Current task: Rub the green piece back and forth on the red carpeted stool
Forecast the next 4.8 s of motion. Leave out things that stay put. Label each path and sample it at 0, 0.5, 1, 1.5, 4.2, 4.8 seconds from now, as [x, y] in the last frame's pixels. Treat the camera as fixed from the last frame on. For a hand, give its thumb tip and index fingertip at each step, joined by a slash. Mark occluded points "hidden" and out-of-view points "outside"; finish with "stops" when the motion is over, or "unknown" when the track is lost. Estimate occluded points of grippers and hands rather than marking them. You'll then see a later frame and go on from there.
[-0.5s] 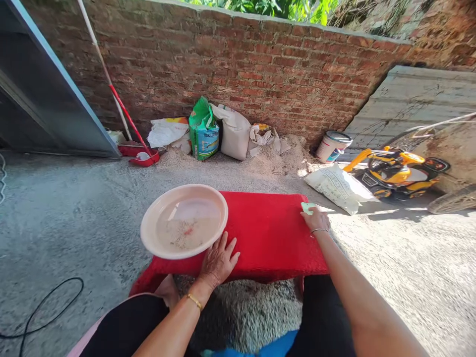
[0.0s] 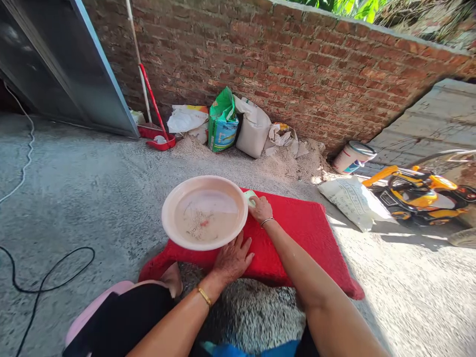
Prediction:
light green scrub brush: [250, 197] [329, 218] [253, 204] hidden [259, 253] [314, 256]
left hand: [252, 254]/[251, 239] [251, 253]/[250, 238] [251, 253]/[251, 238] [253, 259]/[258, 251] [251, 289]/[253, 290] [246, 293]/[248, 295]
right hand: [248, 205]/[251, 199] [320, 221]/[326, 218] [253, 215]/[254, 206] unknown

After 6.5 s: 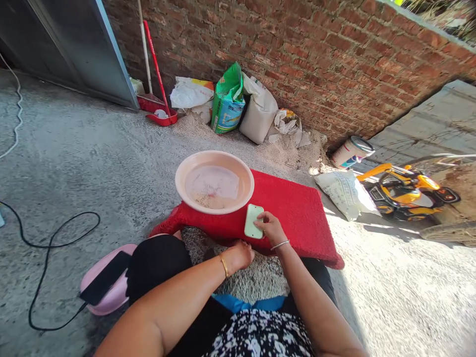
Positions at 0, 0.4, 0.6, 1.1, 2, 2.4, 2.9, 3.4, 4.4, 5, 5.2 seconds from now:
light green scrub brush: [254, 221] [305, 228] [268, 217] [316, 232] [317, 228] [290, 219] [271, 209] [281, 204] [311, 213] stops
left hand: [248, 258]/[249, 258] [245, 259]/[247, 259] [243, 260]/[245, 260] [245, 259]/[246, 260] [246, 262]/[248, 262] [265, 233]/[266, 230] [250, 225]/[250, 213] stops
right hand: [254, 222]/[258, 219] [303, 226]/[308, 225] [270, 218]/[272, 216] [319, 231]/[322, 231] [321, 228]/[324, 227] [296, 218]/[296, 217] [266, 216]/[272, 211] [277, 213]/[280, 207] [306, 216]/[310, 215] stops

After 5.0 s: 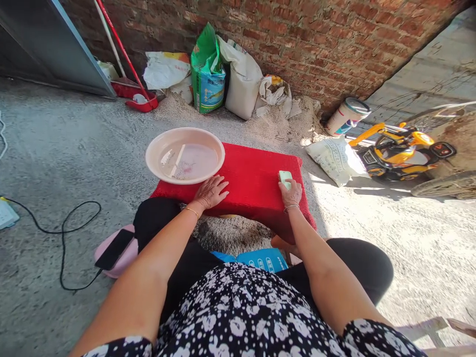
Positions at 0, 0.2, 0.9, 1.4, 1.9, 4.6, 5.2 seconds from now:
light green scrub brush: [286, 179] [286, 179] [286, 178] [287, 178] [287, 178] [229, 190] [259, 187]
right hand: [280, 181]/[285, 181] [280, 181]/[286, 181] [281, 182]/[286, 181] [281, 182]/[287, 181] [281, 182]/[287, 181] [216, 196]/[213, 187] [253, 192]/[259, 190]

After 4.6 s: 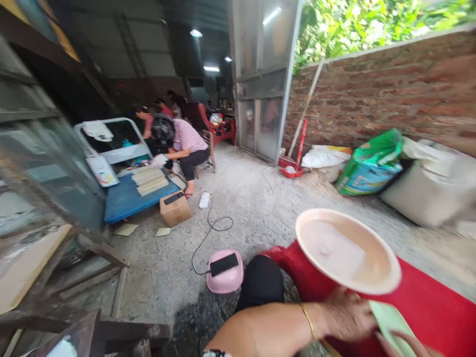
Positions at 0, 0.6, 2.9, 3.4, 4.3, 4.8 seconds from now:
light green scrub brush: [393, 327] outside outside stops
right hand: [364, 315]/[360, 295] outside unknown

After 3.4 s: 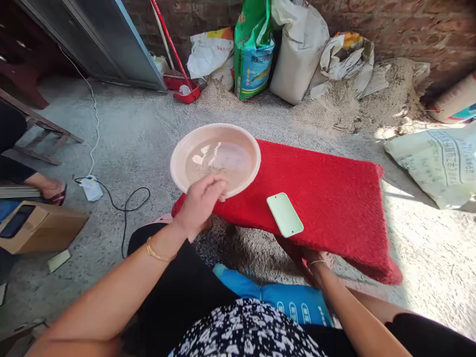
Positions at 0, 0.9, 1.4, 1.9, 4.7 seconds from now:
light green scrub brush: [285, 214] [285, 214] [285, 214] [285, 214] [292, 250]
red slipper: hidden [281, 266] [264, 262] [257, 252] [256, 250]
left hand: [225, 183]/[229, 184] [271, 257]/[270, 263] [252, 258]/[270, 241] [256, 252]/[262, 239] [253, 250]/[260, 237]

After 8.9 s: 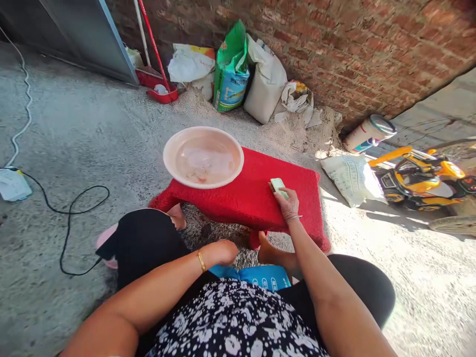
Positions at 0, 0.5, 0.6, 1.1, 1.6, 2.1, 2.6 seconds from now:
light green scrub brush: [278, 187] [278, 188] [278, 187] [278, 188] [246, 193] [266, 205] [318, 230]
left hand: [232, 263]/[230, 261] [240, 217]/[244, 198] [237, 214]/[238, 193] [251, 250]/[263, 236] [246, 208]/[251, 202] [234, 199]/[234, 191] [238, 207]/[236, 192]
right hand: [276, 191]/[278, 189] [276, 192]/[278, 190] [276, 192]/[279, 190] [275, 193]/[278, 190] [245, 206]/[246, 199] [261, 214]/[266, 208] [310, 231]/[318, 230]

